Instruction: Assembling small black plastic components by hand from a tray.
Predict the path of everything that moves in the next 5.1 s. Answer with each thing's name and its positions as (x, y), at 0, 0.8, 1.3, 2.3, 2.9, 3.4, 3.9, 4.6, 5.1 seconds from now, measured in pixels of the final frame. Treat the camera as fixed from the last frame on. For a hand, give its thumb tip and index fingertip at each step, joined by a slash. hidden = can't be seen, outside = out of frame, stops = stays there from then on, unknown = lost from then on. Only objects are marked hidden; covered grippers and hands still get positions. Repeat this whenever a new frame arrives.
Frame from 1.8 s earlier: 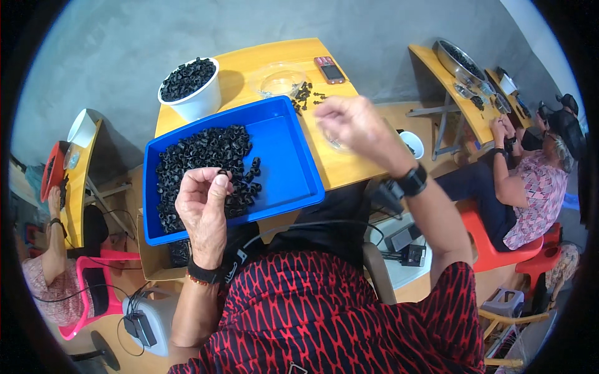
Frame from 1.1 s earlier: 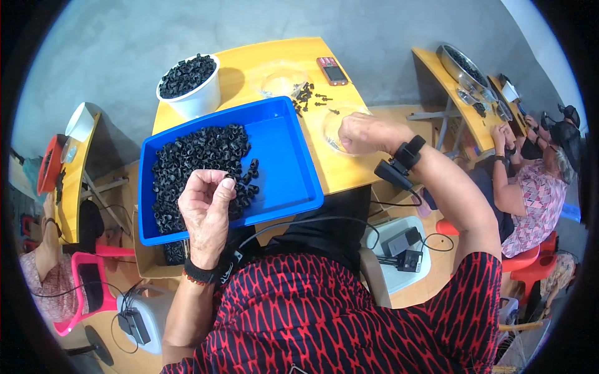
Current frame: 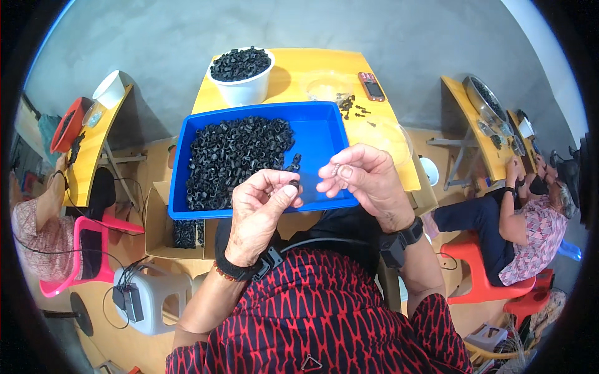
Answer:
black plastic cap: (294, 184) (300, 191) (304, 192) stops
small metal spring clip: (333, 169) (318, 185) (319, 184) (312, 188) (311, 190) (323, 178) (322, 176) (318, 181) (313, 190)
left hand: (293, 189)/(293, 178) (300, 196)/(301, 184) (304, 198)/(304, 187) (308, 199)/(308, 188) (305, 198)/(307, 189) (303, 197)/(303, 187) (302, 196)/(302, 187) (303, 196)/(302, 185) (304, 197)/(308, 188)
right hand: (344, 169)/(334, 161) (321, 186)/(318, 178) (327, 186)/(323, 179) (319, 190)/(317, 182) (317, 194)/(316, 185) (326, 184)/(324, 173) (326, 181)/(324, 167) (324, 186)/(323, 178) (319, 194)/(319, 182)

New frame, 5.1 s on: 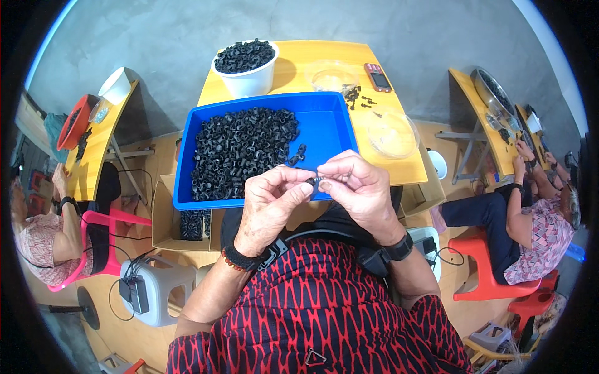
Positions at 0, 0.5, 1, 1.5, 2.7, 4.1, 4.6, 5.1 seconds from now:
black plastic cap: (310, 182) (311, 182) (310, 183) (303, 176) hidden (240, 147) (288, 174) (289, 176)
small metal spring clip: (317, 180) (316, 180) (311, 178) (305, 175) hidden hidden hidden hidden
small black plastic insert: hidden hidden hidden hidden hidden (299, 139) (293, 165) (292, 171)
left hand: (309, 187)/(312, 178) (310, 188)/(309, 177) (311, 188)/(310, 181) (303, 182)/(305, 177) (204, 147)/(204, 143) (238, 151)/(241, 143) (286, 178)/(287, 171) (288, 179)/(287, 174)
right hand: (324, 184)/(324, 172) (327, 182)/(323, 173) (323, 184)/(315, 175) (323, 180)/(323, 168) (300, 148)/(293, 144) (300, 139)/(296, 133) (300, 165)/(293, 156) (300, 172)/(294, 165)

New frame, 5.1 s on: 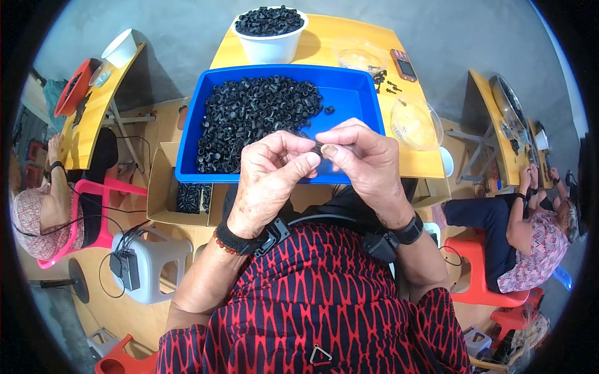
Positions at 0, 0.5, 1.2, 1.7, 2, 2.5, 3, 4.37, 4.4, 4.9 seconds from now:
left hand: (314, 156)/(313, 151) (316, 156)/(315, 151) (310, 149)/(312, 152) (314, 149)/(315, 148) (313, 154)/(314, 156) (315, 155)/(314, 159) (319, 159)/(318, 162) (323, 156)/(324, 151) (323, 156)/(323, 150) (318, 153)/(318, 144)
right hand: (328, 149)/(323, 141) (329, 151)/(324, 143) (316, 171)/(314, 133) (314, 170)/(326, 152) (313, 165)/(316, 130) (315, 167)/(320, 135) (323, 172)/(322, 146) (331, 149)/(321, 139) (331, 149)/(320, 140) (336, 145)/(332, 136)

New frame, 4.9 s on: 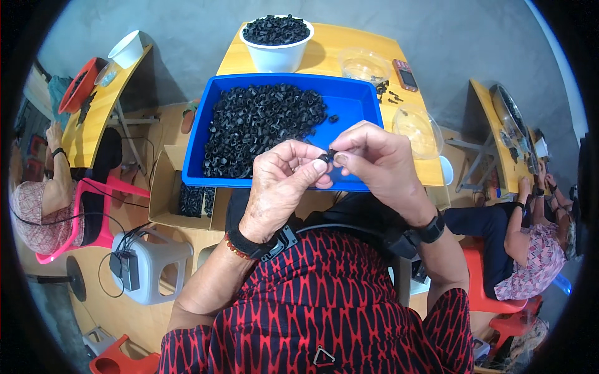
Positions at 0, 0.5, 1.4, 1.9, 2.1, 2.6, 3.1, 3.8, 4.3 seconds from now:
black plastic cap: (324, 159) (324, 160) (324, 156) (325, 153) (327, 158) (335, 169) (338, 172) stops
small black plastic insert: (331, 154) (331, 154) (331, 155) (329, 156) (331, 160) (340, 174) (344, 178) stops
left hand: (322, 163)/(322, 153) (322, 162)/(323, 155) (318, 157)/(321, 156) (321, 157)/(326, 158) (326, 161)/(328, 157) (333, 171)/(332, 173) (336, 176)/(332, 179) (340, 179)/(339, 178) (337, 176)/(334, 182)
right hand: (339, 156)/(336, 147) (342, 156)/(328, 151) (339, 165)/(330, 136) (322, 174)/(326, 145) (324, 177)/(326, 142) (334, 187)/(329, 149) (333, 190)/(339, 168) (335, 184)/(339, 154) (335, 186)/(339, 161)

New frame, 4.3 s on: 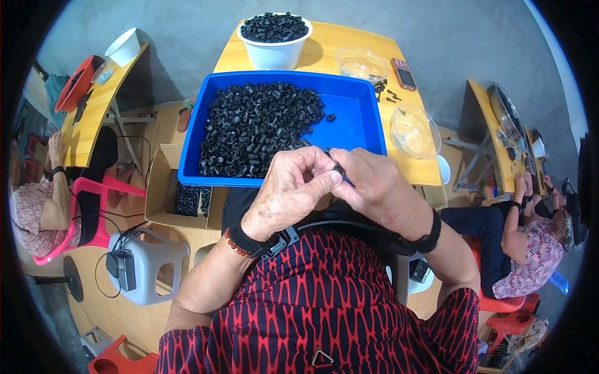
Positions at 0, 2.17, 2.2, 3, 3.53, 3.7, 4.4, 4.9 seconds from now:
black plastic cap: (338, 170) (332, 163) (331, 163) (327, 157) (330, 154) (329, 157) (329, 157) (314, 145)
small black plastic insert: (345, 179) (335, 165) (335, 165) (330, 156) (334, 157) (333, 160) (331, 154) hidden
left hand: (335, 175)/(332, 180) (331, 165)/(332, 162) (331, 165)/(332, 163) (319, 156)/(323, 160) (327, 156)/(331, 159) (327, 161)/(329, 162) (328, 160)/(328, 162) (313, 148)/(315, 145)
right hand: (333, 184)/(337, 159) (350, 163)/(341, 154) (350, 164)/(341, 154) (338, 179)/(334, 144) (323, 176)/(329, 144) (323, 177)/(329, 140) (327, 176)/(326, 141) (326, 135)/(315, 136)

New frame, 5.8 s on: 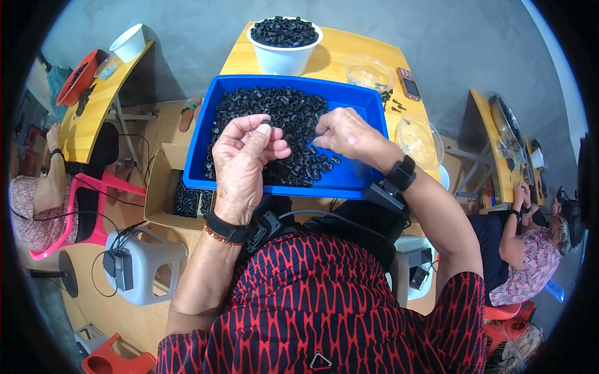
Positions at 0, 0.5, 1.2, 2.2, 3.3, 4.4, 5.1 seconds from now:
black plastic cap: (266, 122) (302, 138) (331, 164) (329, 161) (332, 162) hidden hidden
small black plastic insert: hidden (344, 123) (341, 161) (335, 161) (334, 164) hidden hidden
left hand: (264, 124)/(265, 117) (298, 140)/(302, 133) (329, 169)/(332, 159) (328, 165)/(330, 154) (328, 163)/(331, 161) (176, 124)/(185, 118) (215, 130)/(217, 118)
right hand: (322, 141)/(324, 134) (347, 124)/(342, 119) (349, 161)/(345, 152) (347, 159)/(344, 154) (329, 181)/(339, 164) (353, 150)/(352, 139) (336, 157)/(334, 147)

